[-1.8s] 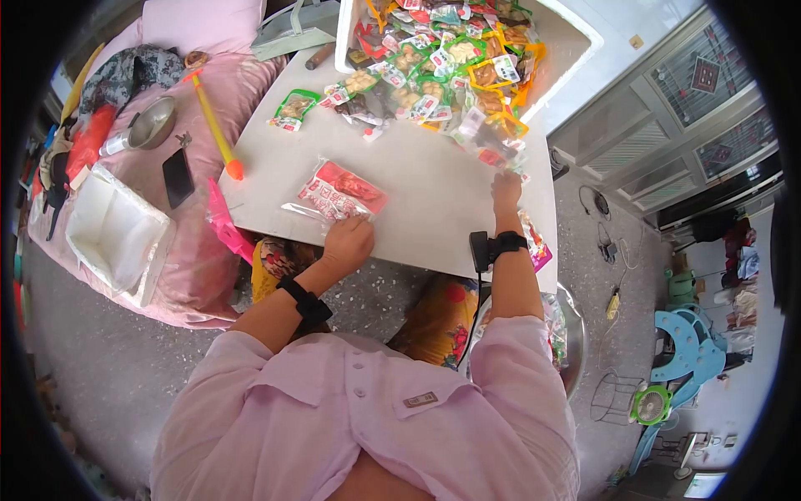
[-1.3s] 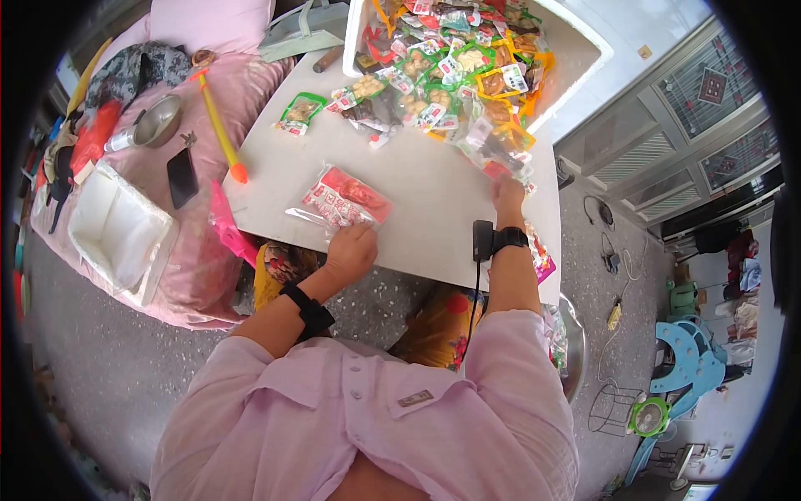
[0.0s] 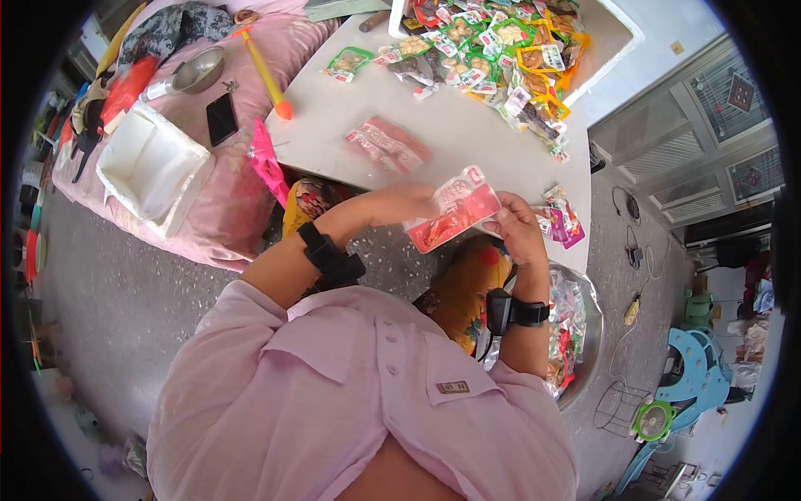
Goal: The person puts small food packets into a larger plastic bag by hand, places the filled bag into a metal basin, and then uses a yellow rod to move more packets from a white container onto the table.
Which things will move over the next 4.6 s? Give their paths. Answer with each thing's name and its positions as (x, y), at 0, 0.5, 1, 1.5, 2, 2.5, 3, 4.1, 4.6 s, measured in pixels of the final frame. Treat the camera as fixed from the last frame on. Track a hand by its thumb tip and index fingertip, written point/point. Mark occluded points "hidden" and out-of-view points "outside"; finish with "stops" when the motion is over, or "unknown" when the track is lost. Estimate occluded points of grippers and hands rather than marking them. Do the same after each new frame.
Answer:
clear zip bag with red packets: (387, 147) (387, 147) (387, 147) (388, 145) (387, 145) (383, 150) (373, 149) (375, 165) (402, 243)
red snack packet: (452, 209) (446, 183) (479, 196) (455, 202) (438, 184) (396, 162) (371, 148) (381, 166) hidden
left hand: (435, 213)/(441, 210) (444, 195)/(456, 184) (425, 196)/(423, 177) (409, 187)/(407, 183) (413, 189)/(414, 183) (411, 200)/(413, 194) (408, 200)/(407, 194) (369, 130)/(380, 130) (395, 218)/(407, 218)
right hand: (502, 206)/(497, 193) (468, 220)/(463, 206) (491, 218)/(492, 205) (468, 221)/(469, 209) (450, 200)/(448, 188) (427, 181)/(425, 182) (408, 170)/(404, 166) (469, 173)/(483, 155) (446, 258)/(451, 230)

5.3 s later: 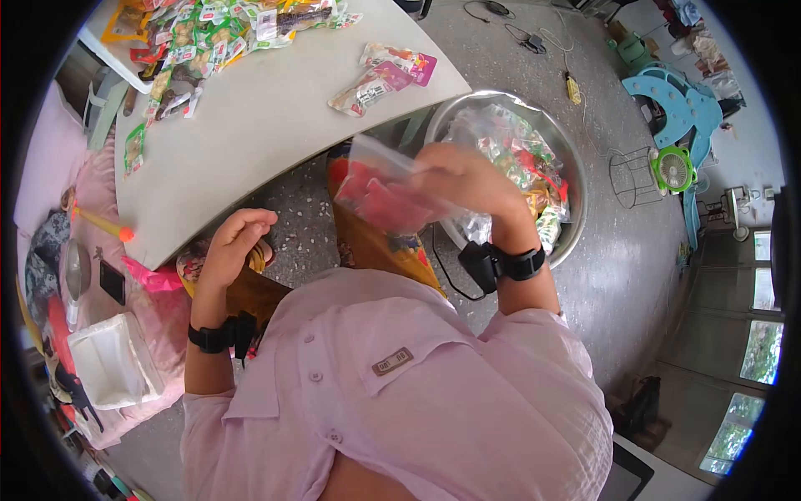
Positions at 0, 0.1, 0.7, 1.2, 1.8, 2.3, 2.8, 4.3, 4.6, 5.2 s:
clear zip bag with red packets: (390, 188) (439, 172) (509, 227) (556, 197) (537, 184) stops
clear zip bag for dark packets: hidden hidden hidden hidden hidden hidden hidden (104, 341) (124, 287) (193, 248)
left hand: (257, 225)/(268, 217) (260, 230)/(268, 223) (262, 248)/(266, 247) (260, 246)/(264, 247) (263, 243)/(266, 245) (231, 253)/(234, 249) (118, 354)/(110, 353) (109, 350)/(115, 351) (140, 292)/(150, 297) (197, 251)/(203, 256)
right hand: (420, 180)/(418, 177) (470, 166)/(469, 166) (525, 212)/(528, 218) (577, 189)/(578, 192) (471, 198)/(470, 197) (383, 177)/(387, 160) (352, 195)/(350, 182) (356, 189)/(350, 177) (257, 214)/(254, 210) (216, 222)/(216, 227)

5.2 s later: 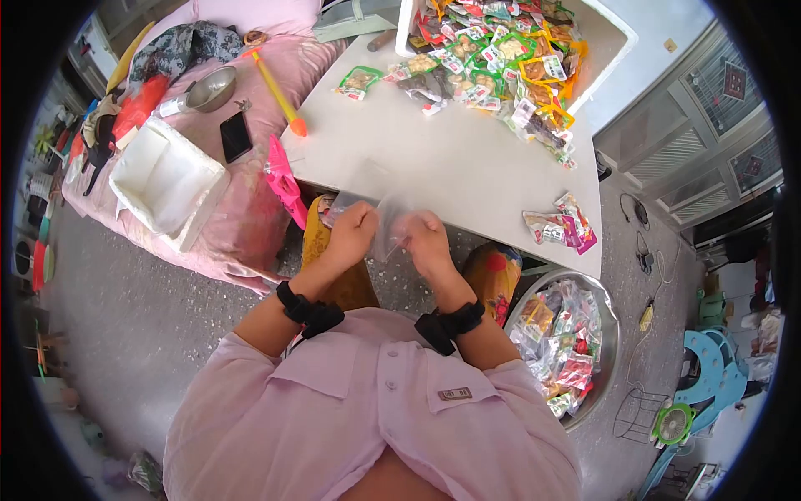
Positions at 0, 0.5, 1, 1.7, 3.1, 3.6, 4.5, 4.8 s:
clear zip bag for dark packets: (372, 210) (370, 209) (405, 148) (403, 148) (392, 148) (393, 152) (394, 164) (391, 163)
dark snack packet with pink label: hidden hidden (540, 123) (540, 123) (505, 156) (456, 195) (425, 173) (411, 164)
left hand: (376, 216)/(374, 223) (392, 235)/(391, 214) (383, 166)/(396, 149) (420, 185)/(419, 182) (418, 180)/(417, 177) (420, 179)/(418, 177) (439, 196)/(438, 192) (440, 201)/(436, 196)
right hand: (409, 215)/(403, 217) (399, 220)/(399, 222) (406, 152)/(402, 147) (486, 164)/(484, 159) (520, 169)/(515, 167) (471, 197)/(465, 194) (464, 190)/(467, 182) (451, 198)/(460, 188)

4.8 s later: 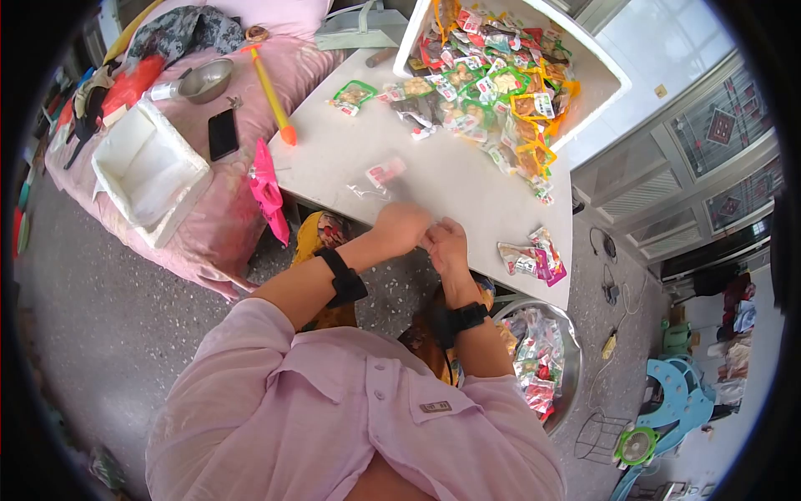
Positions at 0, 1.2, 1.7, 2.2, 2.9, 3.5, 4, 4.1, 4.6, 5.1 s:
clear zip bag for dark packets: (380, 185) (361, 169) (357, 169) (356, 166) (362, 168) (367, 173) (367, 173) (367, 173) (368, 176) (369, 180)
dark snack packet with pink label: (398, 188) (373, 162) (368, 157) (368, 156) (373, 162) (378, 165) stops
dark snack packet with pale label: hidden (420, 114) (420, 114) (415, 112) (464, 194) (451, 223) (443, 242) (448, 248) (454, 244) (427, 230)
left hand: (422, 227)/(419, 222) (407, 209)/(408, 206) (398, 213)/(398, 208) (397, 213)/(397, 208) (400, 208)/(397, 207) (424, 213)/(426, 219) (441, 228)/(448, 223) (448, 234)/(453, 227) (404, 228)/(399, 218) (409, 221)/(406, 216)
right hand: (432, 225)/(441, 215) (419, 199)/(414, 194) (428, 134)/(437, 123) (432, 118)/(433, 115) (494, 215)/(495, 212) (490, 248)/(486, 243) (484, 286)/(471, 270) (478, 280)/(464, 269) (479, 271)/(478, 270) (458, 248)/(455, 246)

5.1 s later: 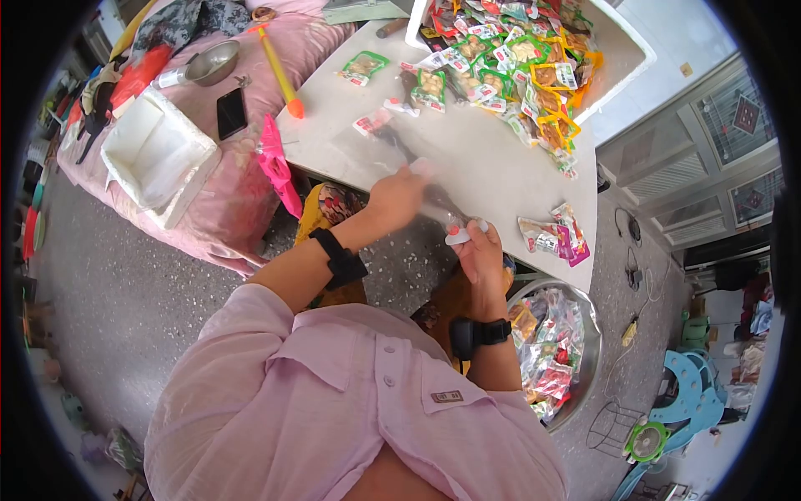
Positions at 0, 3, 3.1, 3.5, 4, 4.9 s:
dark snack packet with pink label: (387, 135) (354, 155) (354, 155) (354, 155) hidden hidden
dark snack packet with pale label: (438, 202) (382, 149) (382, 149) (382, 149) hidden hidden
dark snack packet with red and white label: (409, 85) hidden hidden (453, 156) (482, 198) (449, 221)

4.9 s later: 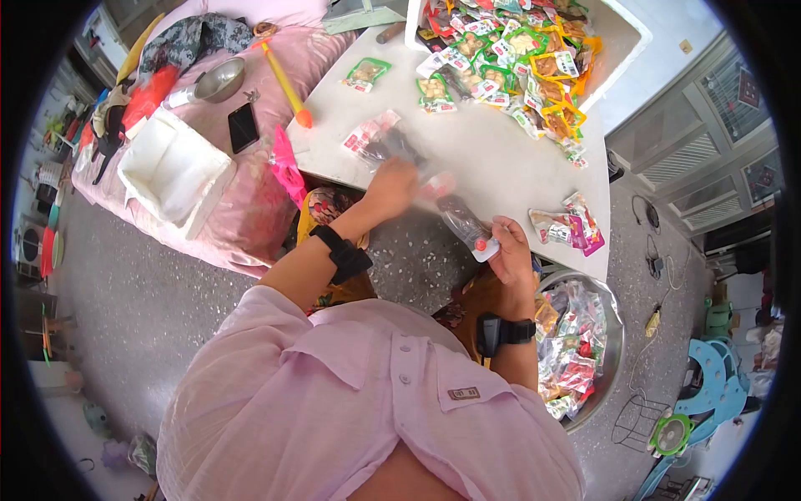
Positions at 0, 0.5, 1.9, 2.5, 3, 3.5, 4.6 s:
clear zip bag for dark packets: (386, 147) (379, 144) (385, 150) (390, 150) (396, 149) (409, 199) (465, 295)
dark snack packet with red and white label: (459, 217) (441, 210) (398, 157) hidden hidden hidden hidden
left hand: (413, 182)/(413, 177) (419, 179)/(419, 174) (421, 193)/(423, 184) (410, 212)/(420, 188) (391, 185)/(399, 177) (397, 161)/(405, 160) (459, 263)/(464, 252)
right hand: (497, 226)/(494, 219) (476, 213)/(472, 208) (435, 185)/(436, 184) (448, 191)/(448, 187) (450, 193)/(463, 173) (438, 210)/(451, 172) (473, 294)/(473, 284)

